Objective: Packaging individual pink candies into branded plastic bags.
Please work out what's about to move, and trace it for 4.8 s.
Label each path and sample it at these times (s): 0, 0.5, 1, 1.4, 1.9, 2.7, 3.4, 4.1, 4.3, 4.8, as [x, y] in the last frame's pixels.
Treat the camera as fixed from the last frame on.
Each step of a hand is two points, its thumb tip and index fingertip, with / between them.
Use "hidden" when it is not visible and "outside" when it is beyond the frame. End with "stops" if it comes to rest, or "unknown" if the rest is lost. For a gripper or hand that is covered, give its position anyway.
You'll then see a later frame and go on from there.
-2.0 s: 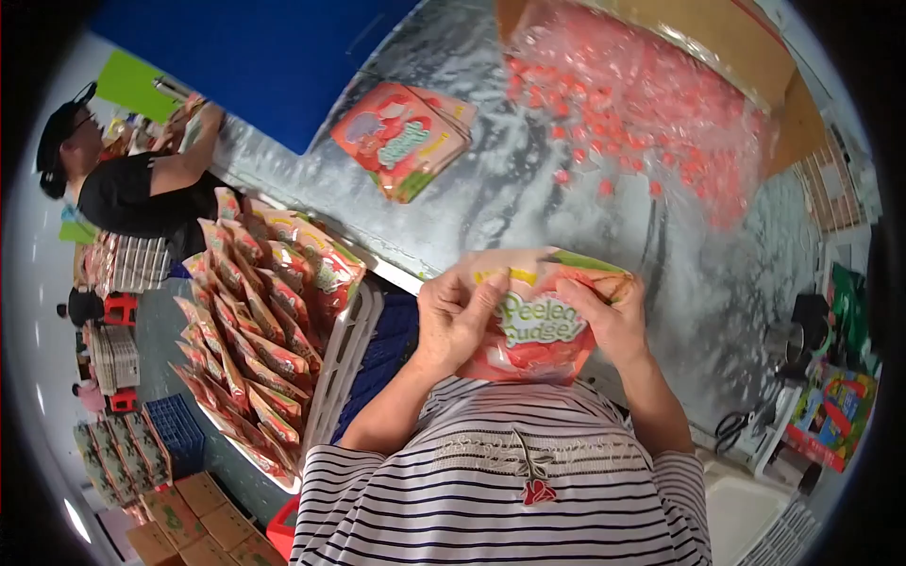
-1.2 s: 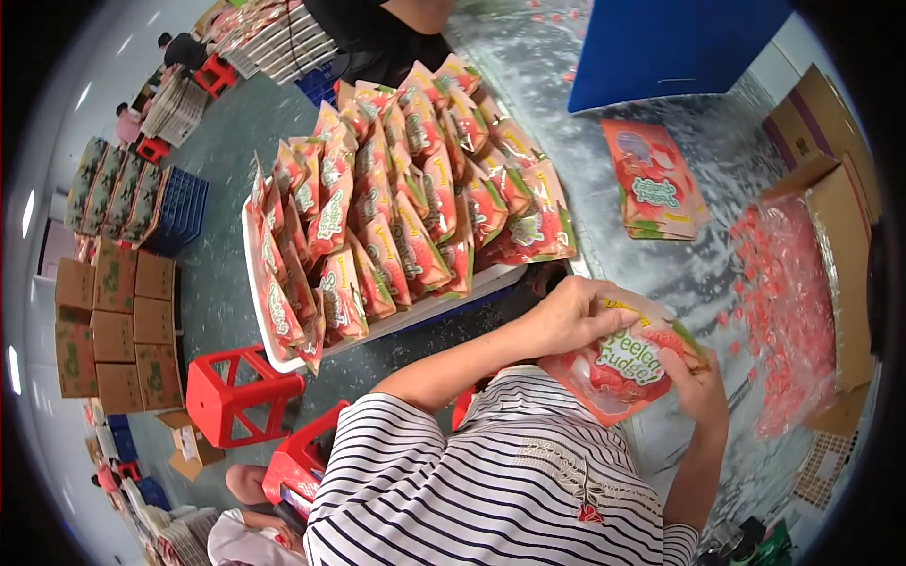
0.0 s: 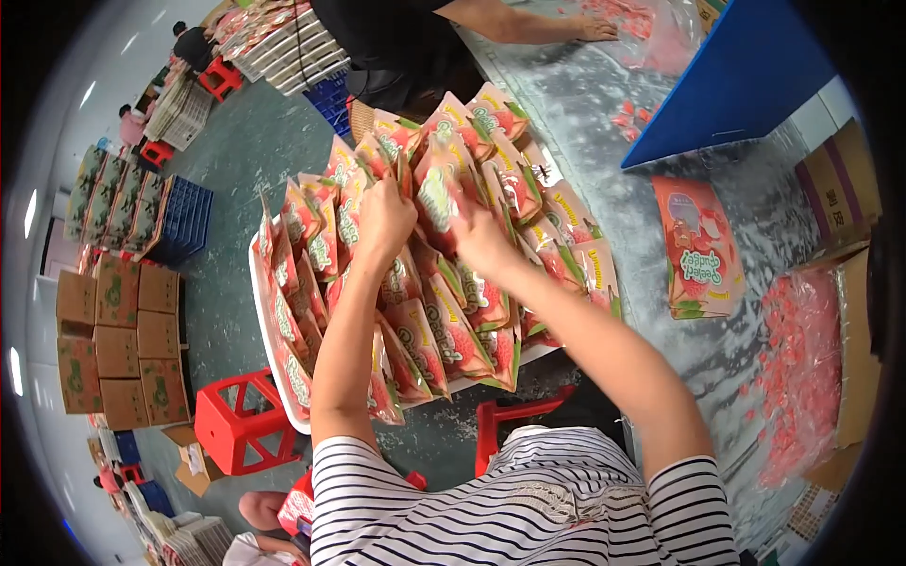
pink Peeled Fudge pouch: [444, 191] [464, 193] [464, 193] [464, 193] [464, 193] hidden hidden hidden hidden hidden
pink Peeled Fudge pouch: [698, 250] [698, 250] [690, 240] [678, 422] [681, 443] [685, 465] [690, 446] [705, 442] [705, 435] [683, 455]
left hand: [399, 196]/[394, 195] [425, 188]/[407, 193] [498, 234]/[491, 199] [672, 409]/[706, 393] [680, 430]/[714, 423] [660, 461]/[683, 457] [661, 473]/[680, 468] [680, 445]/[688, 438] [681, 429]/[686, 422] [660, 450]/[663, 443]
right hand: [449, 209]/[448, 194] [639, 253]/[668, 234] [721, 266]/[720, 272] [697, 408]/[698, 402] [685, 449]/[678, 461] [672, 461]/[666, 475] [693, 436]/[691, 430] [744, 353]/[761, 335] [724, 395]/[751, 375] [725, 442]/[742, 424]

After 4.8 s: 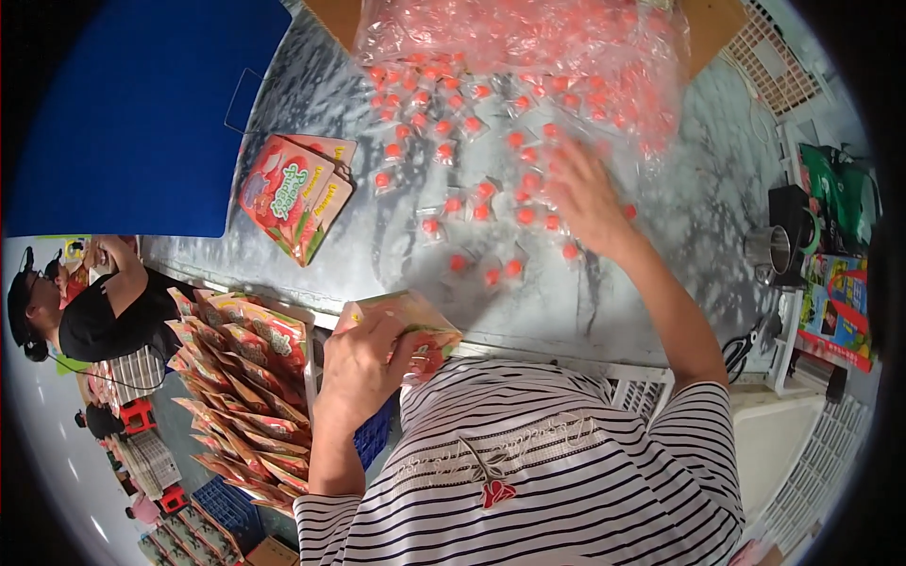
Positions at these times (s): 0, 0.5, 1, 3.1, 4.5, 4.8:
pink Peeled Fudge pouch: [403, 337] [403, 341] [400, 344] [431, 311] [371, 328] [365, 329]
handful of wrapped pink candies: hidden hidden [521, 286] [521, 286] [474, 281] [485, 288]
left hand: [413, 342]/[402, 337] [406, 338]/[396, 335] [403, 340]/[392, 336] [432, 324]/[432, 305] [366, 323]/[352, 325] [356, 327]/[343, 327]
right hand: [548, 202]/[542, 164] [608, 252]/[606, 227] [631, 241]/[630, 215] [533, 191]/[495, 185] [460, 291]/[451, 251] [509, 322]/[509, 247]

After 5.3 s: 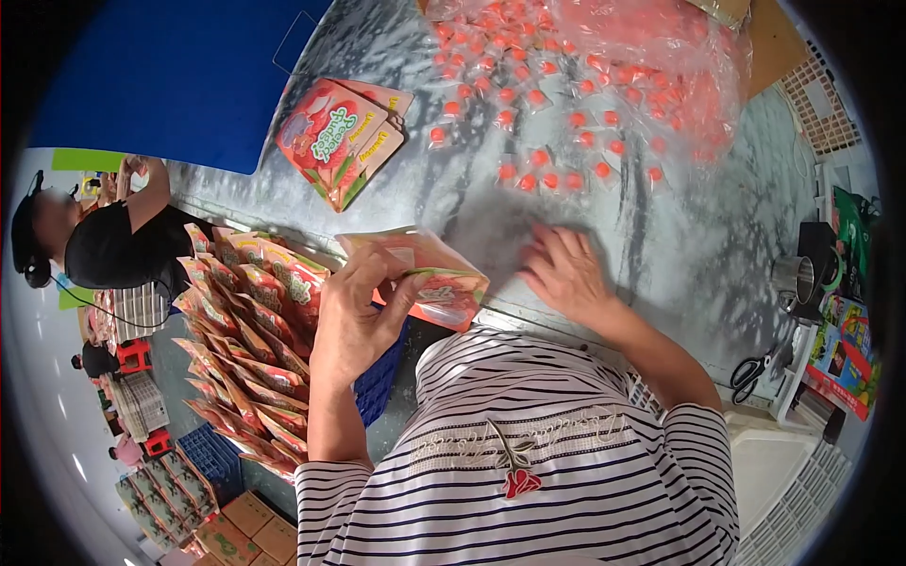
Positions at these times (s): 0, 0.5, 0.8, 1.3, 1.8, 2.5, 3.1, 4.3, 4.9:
pink Peeled Fudge pouch: [420, 279] [493, 269] [494, 273] [481, 266] [484, 262] [468, 266] [411, 265] [439, 258] [470, 253]
handful of wrapped pink candies: [545, 258] [574, 204] [554, 221] [549, 230] [531, 250] [467, 255] hidden hidden hidden
handful of wrapped pink candies: [539, 174] [539, 174] [539, 174] [539, 174] [539, 174] [539, 174] [539, 174] [502, 194] [457, 213]
left hand: [418, 283]/[409, 271] [527, 285]/[530, 265] [526, 299]/[526, 279] [537, 304]/[537, 292] [520, 298]/[523, 284] [473, 304]/[470, 291] [408, 296]/[394, 292] [442, 295]/[436, 285] [476, 278]/[475, 262]
right hand: [525, 282]/[525, 256] [587, 150]/[554, 171] [552, 192]/[548, 203] [556, 201]/[547, 205] [546, 227]/[534, 221] [548, 246]/[562, 220] [567, 198]/[587, 156] [483, 199]/[486, 198] [474, 180]/[458, 160]

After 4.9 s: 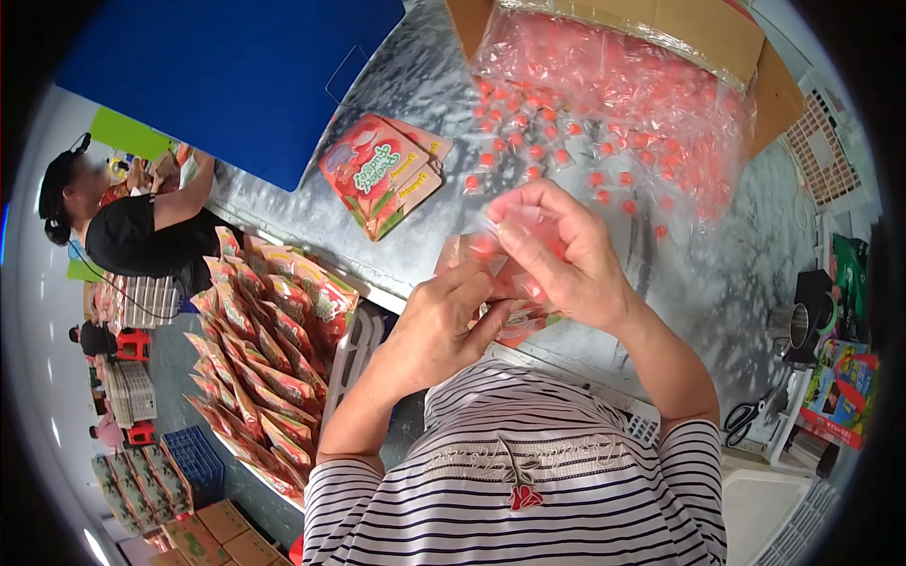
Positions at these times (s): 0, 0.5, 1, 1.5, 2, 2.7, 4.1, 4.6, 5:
pink Peeled Fudge pouch: [495, 287] [505, 287] [496, 300] [543, 306] [511, 316] [509, 308] [313, 272] [223, 229] [199, 247]
left hand: [498, 309]/[499, 295] [520, 311]/[511, 303] [492, 311]/[464, 234] [533, 318]/[544, 290] [487, 284]/[507, 281] [460, 265]/[480, 288] [220, 304]/[219, 308] [231, 282]/[230, 289] [217, 303]/[224, 319]
right hand: [509, 223]/[496, 206] [540, 249]/[521, 222] [566, 332]/[557, 326] [560, 356]/[546, 303] [558, 307]/[559, 261] [559, 268]/[549, 267] [316, 236]/[309, 231] [216, 210]/[221, 214] [190, 234]/[191, 234]

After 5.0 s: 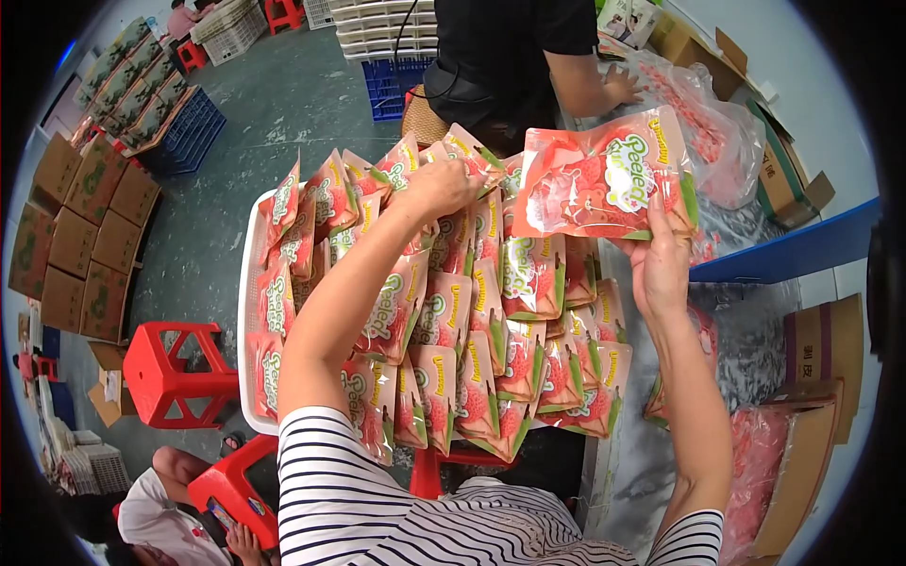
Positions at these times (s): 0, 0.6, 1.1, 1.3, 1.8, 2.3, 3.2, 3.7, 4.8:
pink Peeled Fudge pouch: [606, 180] [571, 169] [462, 198] [479, 199] [479, 199] [479, 199] [479, 199] [479, 199] hidden
left hand: [482, 178]/[452, 186] [437, 189]/[433, 186] [438, 154]/[431, 133] [436, 179]/[430, 158] [363, 193]/[352, 172] [459, 287]/[430, 250] [269, 326]/[266, 325] [422, 302]/[414, 282] outside
right hand: [655, 196]/[638, 180] [612, 179]/[596, 164] [453, 241]/[455, 257] [494, 286]/[493, 262] [622, 467]/[612, 459] [625, 495]/[615, 486] [613, 493]/[602, 485] [623, 513]/[614, 505] outside

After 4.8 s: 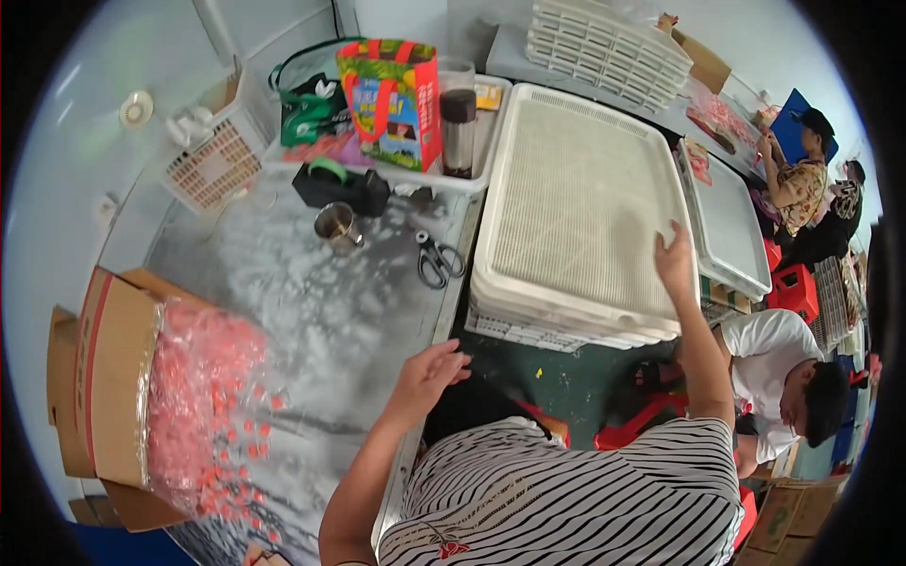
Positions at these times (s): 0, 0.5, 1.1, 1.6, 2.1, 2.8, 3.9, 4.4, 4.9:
white perforated plastic tray: [583, 209] [585, 207] [600, 177] [376, 161] outside outside outside outside outside
left hand: [456, 358]/[457, 343] [497, 269]/[495, 273] [486, 248]/[478, 230] [248, 414]/[219, 374] outside outside outside outside outside
right hand: [659, 235]/[670, 222] [675, 250]/[678, 255] [683, 264]/[681, 263] [648, 157]/[633, 149] [160, 261]/[169, 262] outside outside outside outside

